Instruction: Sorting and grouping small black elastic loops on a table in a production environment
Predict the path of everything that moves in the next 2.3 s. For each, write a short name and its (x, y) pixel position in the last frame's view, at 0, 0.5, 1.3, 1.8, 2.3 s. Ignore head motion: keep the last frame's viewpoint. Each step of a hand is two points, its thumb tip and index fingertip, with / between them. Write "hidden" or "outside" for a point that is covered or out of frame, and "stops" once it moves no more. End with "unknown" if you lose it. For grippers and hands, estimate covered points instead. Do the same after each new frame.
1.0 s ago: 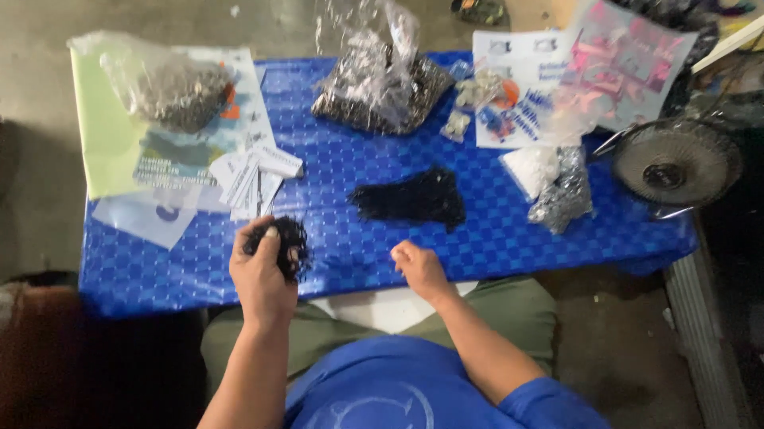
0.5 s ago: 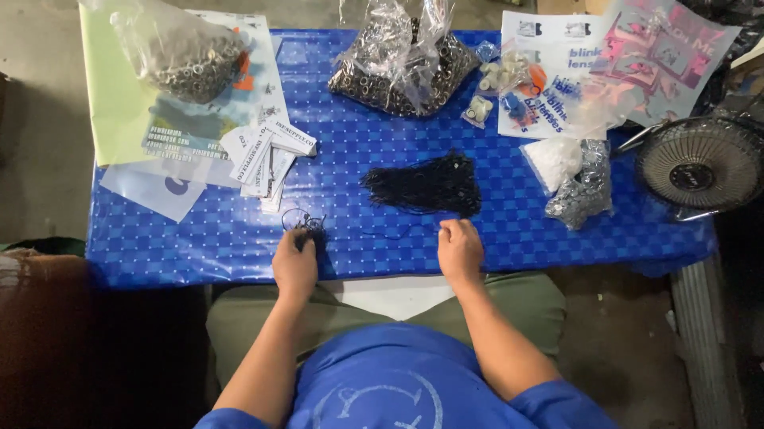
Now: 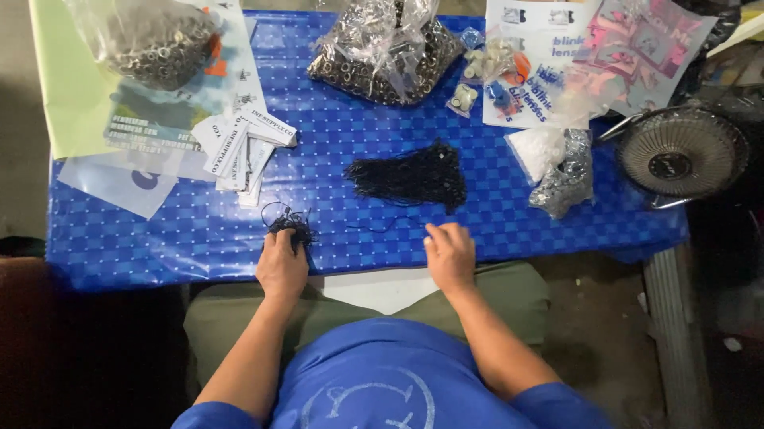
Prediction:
single black elastic loop: (389, 223) (406, 217) (404, 211) (404, 202) hidden
right hand: (431, 237)/(431, 227) (438, 236)/(448, 217) (392, 237)/(400, 211) (373, 233)/(381, 203) (399, 246)/(414, 218)

